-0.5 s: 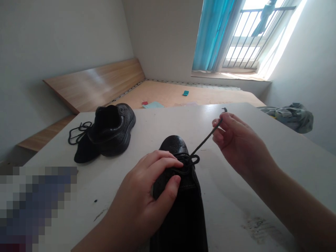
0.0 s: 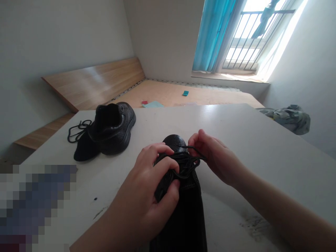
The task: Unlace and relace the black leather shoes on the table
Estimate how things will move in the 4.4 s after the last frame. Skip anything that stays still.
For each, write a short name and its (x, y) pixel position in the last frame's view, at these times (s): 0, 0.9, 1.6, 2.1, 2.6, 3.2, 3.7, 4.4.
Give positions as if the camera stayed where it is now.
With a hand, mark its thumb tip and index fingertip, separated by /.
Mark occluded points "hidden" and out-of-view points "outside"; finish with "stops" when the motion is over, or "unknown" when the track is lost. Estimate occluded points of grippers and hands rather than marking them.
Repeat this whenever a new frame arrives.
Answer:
black shoelace: (185, 158) (181, 161) (184, 163) (180, 163) (170, 155) (183, 161) (184, 158) (187, 156)
left hand: (173, 180)/(180, 176) (43, 140)/(99, 250) (170, 162)/(171, 169) (170, 164)/(170, 170) (101, 146)/(111, 141) (170, 165)/(173, 164) (173, 170)/(174, 165) (170, 164)/(173, 165)
right hand: (196, 131)/(190, 150) (194, 163)/(194, 163) (224, 158)/(239, 176) (202, 157)/(208, 162) (197, 157)/(201, 157) (190, 162)/(193, 162) (190, 158)/(195, 160) (244, 109)/(245, 121)

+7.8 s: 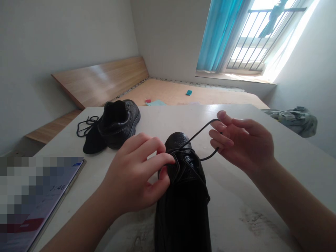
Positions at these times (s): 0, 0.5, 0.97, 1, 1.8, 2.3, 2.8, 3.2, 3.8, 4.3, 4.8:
black shoelace: (186, 146) (186, 146) (185, 147) (185, 147) (186, 147) (186, 146) (186, 146) (187, 148) (182, 153) stops
left hand: (162, 164)/(174, 164) (166, 162)/(168, 163) (167, 162)/(166, 165) (167, 162)/(165, 166) (144, 154)/(138, 166) (133, 147)/(139, 144) (172, 159)/(167, 162) (146, 137)/(159, 144) (147, 149)/(154, 186) (164, 162)/(168, 163) (164, 160)/(166, 163)
right hand: (230, 121)/(225, 118) (228, 121)/(224, 119) (227, 122)/(224, 120) (227, 122)/(224, 120) (227, 122)/(221, 122) (225, 123)/(218, 121) (242, 115)/(239, 114) (231, 115)/(235, 114) (200, 142)/(207, 152) (198, 142)/(200, 148) (197, 143)/(199, 147)

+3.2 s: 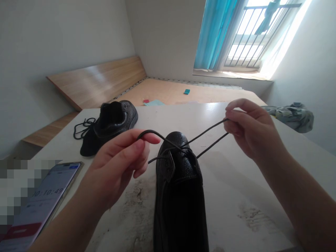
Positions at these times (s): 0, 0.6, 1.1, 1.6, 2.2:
black shoelace: (183, 147) (179, 152) (181, 151) (181, 151) (181, 154)
left hand: (140, 138)/(153, 144) (141, 150)/(149, 187) (161, 162)/(164, 163) (161, 160)/(163, 163) (164, 154)/(165, 156)
right hand: (226, 113)/(230, 112) (197, 141)/(204, 150) (195, 141)/(197, 146) (194, 142)/(196, 146) (217, 179)/(227, 196)

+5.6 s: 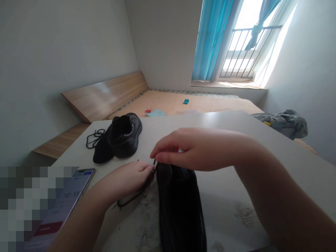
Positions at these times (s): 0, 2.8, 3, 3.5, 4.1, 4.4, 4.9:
black leather shoe: (180, 204) (186, 216) (186, 215) (183, 215) (186, 204) (189, 210) (189, 210)
black shoelace: (143, 188) (107, 198) (107, 198) (107, 198) (107, 198) (147, 190) (143, 174)
black insole: hidden hidden hidden (206, 209) (218, 141) (193, 189) (190, 185)
left hand: (156, 167)/(151, 179) (173, 168)/(165, 167) (172, 168)/(164, 167) (172, 166)/(164, 167) (160, 156)/(159, 160) (149, 204)/(145, 180) (151, 164)/(144, 171)
right hand: (159, 157)/(158, 168) (184, 189)/(181, 192) (185, 189)/(181, 194) (195, 182)/(197, 188) (206, 140)/(197, 140) (197, 175)/(189, 175) (203, 182)/(190, 188)

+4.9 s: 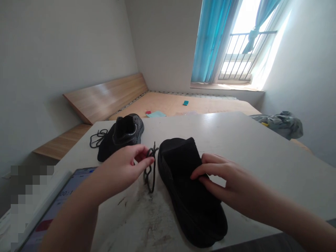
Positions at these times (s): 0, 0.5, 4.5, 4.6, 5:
black leather shoe: (189, 197) (189, 197) (96, 124) (90, 139) (90, 139)
black leather shoe: (128, 131) (128, 131) (192, 141) (201, 179) (191, 171)
black shoelace: (151, 168) (200, 176) (65, 134) stops
black insole: (193, 178) (192, 154) (79, 120) (81, 122) (81, 122)
left hand: (156, 160)/(150, 167) (198, 195)/(199, 199) (232, 227)/(223, 202) (222, 212)/(217, 191) (212, 217)/(203, 191)
right hand: (205, 177)/(193, 183) (222, 182)/(208, 179) (47, 154)/(60, 134) (108, 151)/(112, 137) (192, 161)/(184, 146)

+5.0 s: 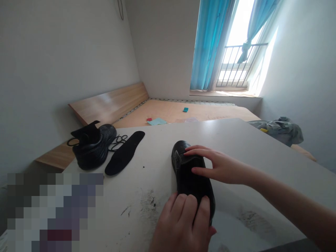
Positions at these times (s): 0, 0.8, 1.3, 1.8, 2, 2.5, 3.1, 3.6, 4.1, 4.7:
black leather shoe: (193, 178) (192, 176) (192, 175) (190, 174) (190, 174) (192, 181) (192, 181) (192, 181) (191, 173) (185, 171)
black insole: (125, 153) (129, 148) (132, 149) (143, 149) (162, 140) (209, 143) (198, 149) (199, 146) (207, 141) (197, 140)
left hand: (215, 225)/(206, 198) (145, 164)/(132, 165) (150, 169)/(139, 164) (142, 166)/(142, 159) (157, 153)/(160, 147) (167, 172)/(187, 156) (160, 155)/(162, 146) (164, 154)/(172, 162) (177, 176)/(182, 161) (168, 162)/(169, 161)
right hand: (194, 169)/(185, 153) (195, 160)/(192, 154) (195, 159)/(192, 154) (194, 158)/(191, 154) (194, 158)/(191, 153) (209, 185)/(196, 135) (193, 178)/(199, 144) (195, 173)/(205, 144) (201, 151)/(207, 138) (210, 159)/(208, 142)

